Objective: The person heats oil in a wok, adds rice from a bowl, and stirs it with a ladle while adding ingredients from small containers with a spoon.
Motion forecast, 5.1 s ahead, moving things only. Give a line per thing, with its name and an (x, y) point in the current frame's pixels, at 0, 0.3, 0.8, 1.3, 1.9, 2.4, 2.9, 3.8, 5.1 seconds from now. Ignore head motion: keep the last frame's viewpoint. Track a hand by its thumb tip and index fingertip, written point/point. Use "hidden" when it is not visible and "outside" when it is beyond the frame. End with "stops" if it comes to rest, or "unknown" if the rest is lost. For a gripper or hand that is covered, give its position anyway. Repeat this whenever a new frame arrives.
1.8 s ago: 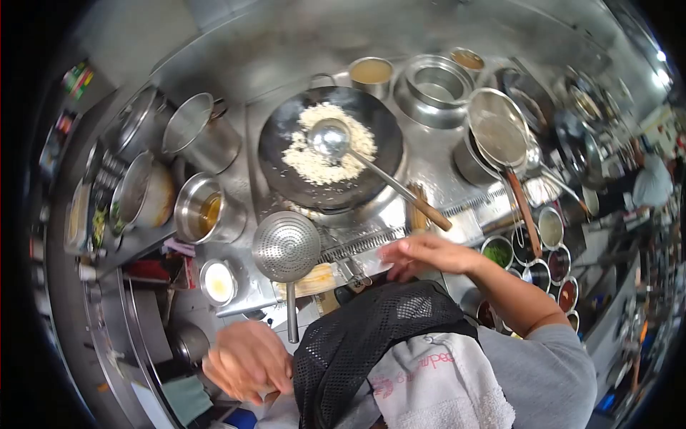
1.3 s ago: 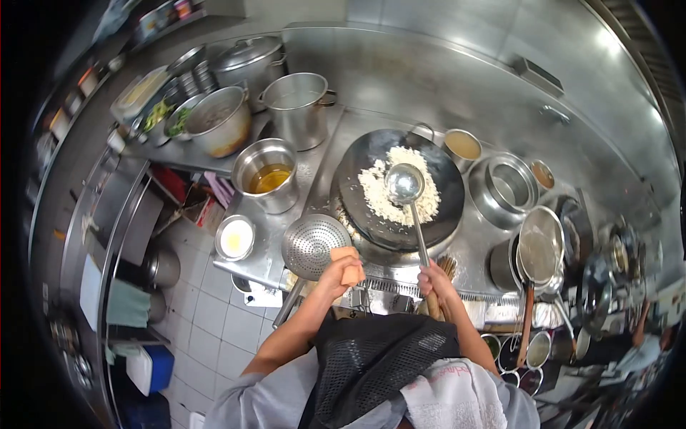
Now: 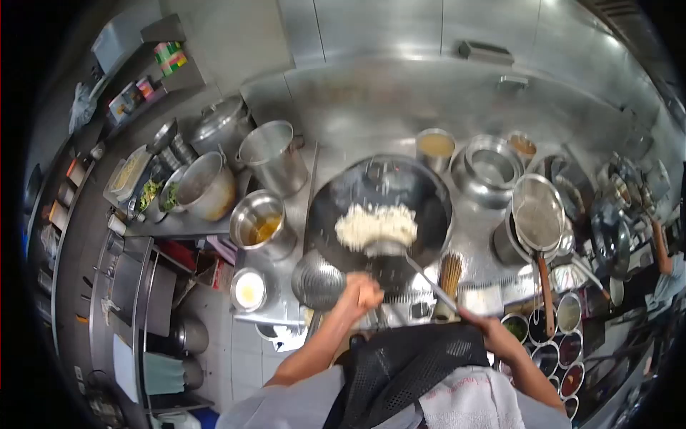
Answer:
black wok with rice: (379, 223) (382, 224) (378, 226) (381, 231) (386, 203) stops
long steel ladle with wooden grip: (416, 268) (412, 234) (408, 237) (408, 235) (404, 233) (391, 211) (393, 225) (418, 236) (407, 228)
folded orange cloth: (369, 294) (376, 301) (369, 312) (369, 315) (376, 265) stops
left hand: (369, 278)/(368, 275) (376, 288)/(375, 289) (373, 296)/(374, 296) (371, 291)/(374, 293) (376, 248)/(378, 258) (378, 249)/(383, 254) stops
right hand: (469, 328)/(461, 304) (445, 289)/(441, 266) (445, 296)/(439, 271) (442, 297)/(437, 276) (438, 288)/(440, 264) (422, 266)/(420, 241) (435, 285)/(432, 262) (455, 291)/(451, 272) (436, 281)/(440, 258)

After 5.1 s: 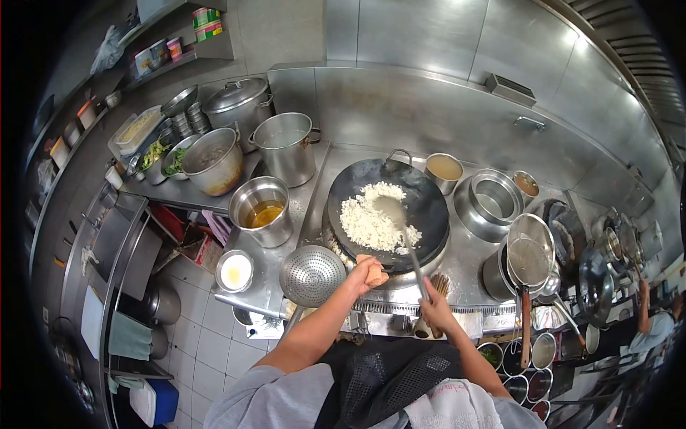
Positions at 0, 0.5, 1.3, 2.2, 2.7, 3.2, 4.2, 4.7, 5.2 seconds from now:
black wok with rice: (388, 216) (394, 221) (387, 233) (392, 213) (391, 213) (390, 214) (381, 237) (383, 228) (378, 227)
long steel ladle with wooden grip: (407, 240) (410, 270) (423, 250) (410, 222) (417, 234) (394, 230) (425, 264) (407, 247) (392, 248)
folded orange cloth: (373, 271) (373, 282) (363, 311) (369, 270) (368, 269) (368, 270) (357, 312) (367, 295) (360, 299)
left hand: (375, 256)/(378, 262) (374, 271)/(375, 274) (367, 298)/(367, 298) (374, 254)/(375, 259) (374, 256)/(375, 259) (372, 255)/(374, 260) (365, 296)/(364, 295) (366, 283)/(366, 284) (361, 285)/(365, 291)
right hand: (426, 296)/(433, 275) (451, 328)/(446, 304) (446, 312)/(445, 291) (433, 278)/(432, 259) (439, 286)/(441, 265) (417, 280)/(417, 257) (451, 329)/(455, 306) (432, 309)/(434, 288) (422, 320)/(424, 298)

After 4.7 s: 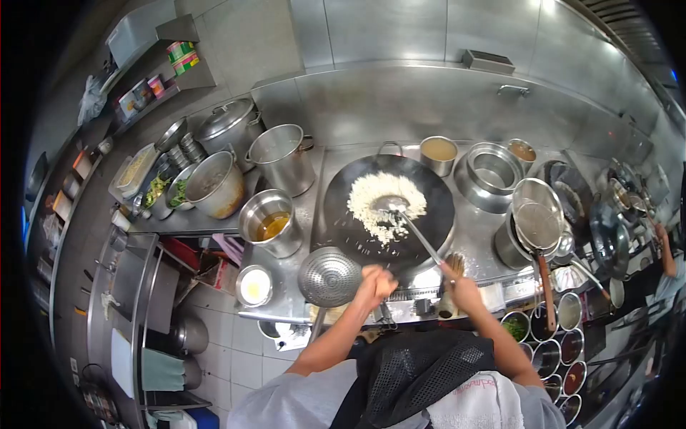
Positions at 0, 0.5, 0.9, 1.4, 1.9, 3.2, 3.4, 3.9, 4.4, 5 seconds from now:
long steel ladle with wooden grip: (414, 230) (400, 233) (411, 245) (420, 193) (406, 199) (423, 218) (446, 199) (423, 197) (411, 247) (419, 240)
folded orange cloth: (384, 283) (378, 289) (382, 266) (379, 258) (380, 259) (380, 259) (381, 259) (381, 259) (384, 265) (379, 294)
left hand: (381, 271)/(381, 273) (377, 275)/(381, 280) (383, 256)/(384, 260) (380, 244)/(383, 248) (381, 246)/(384, 249) (382, 246)/(385, 249) (381, 245)/(384, 249) (383, 246)/(385, 249) (383, 252)/(385, 255) (380, 280)/(379, 279)
right hand: (449, 285)/(447, 265) (441, 297)/(439, 276) (457, 296)/(455, 277) (460, 289)/(463, 262) (443, 259)/(440, 238) (449, 273)/(448, 253) (452, 258)/(459, 236) (431, 248)/(436, 227) (468, 312)/(464, 286) (462, 303)/(457, 280)

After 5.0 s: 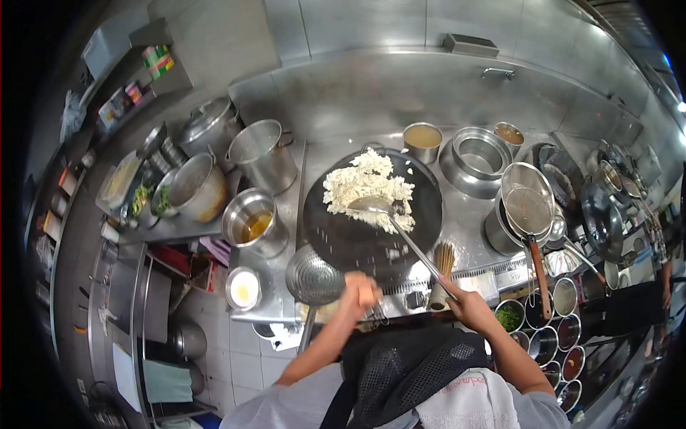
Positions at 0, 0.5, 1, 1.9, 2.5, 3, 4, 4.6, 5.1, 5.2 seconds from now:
black wok with rice: (372, 214) (372, 215) (372, 195) (374, 193) (374, 195) (372, 212) (367, 219) (365, 207) (368, 223) (366, 221)
long steel ladle with wooden grip: (403, 235) (400, 226) (410, 210) (392, 203) (435, 179) (397, 267) (404, 222) (400, 236) (396, 218) (399, 230)
folded orange cloth: (367, 292) (368, 294) (364, 255) (366, 255) (366, 256) (367, 287) (360, 299) (368, 269) (366, 306) (364, 298)
left hand: (366, 278)/(365, 276) (366, 276)/(367, 277) (367, 239)/(366, 242) (366, 240)/(370, 244) (366, 240)/(369, 242) (367, 264)/(367, 265) (365, 279)/(366, 281) (367, 258)/(367, 260) (367, 285)/(368, 285) (364, 280)/(365, 281)
right hand: (452, 299)/(445, 275) (440, 288)/(432, 264) (443, 283)/(443, 257) (422, 258)/(420, 234) (441, 253)/(448, 228) (467, 310)/(453, 287) (436, 291)/(438, 268) (433, 315)/(432, 303) (440, 280)/(434, 259) (443, 292)/(438, 269)

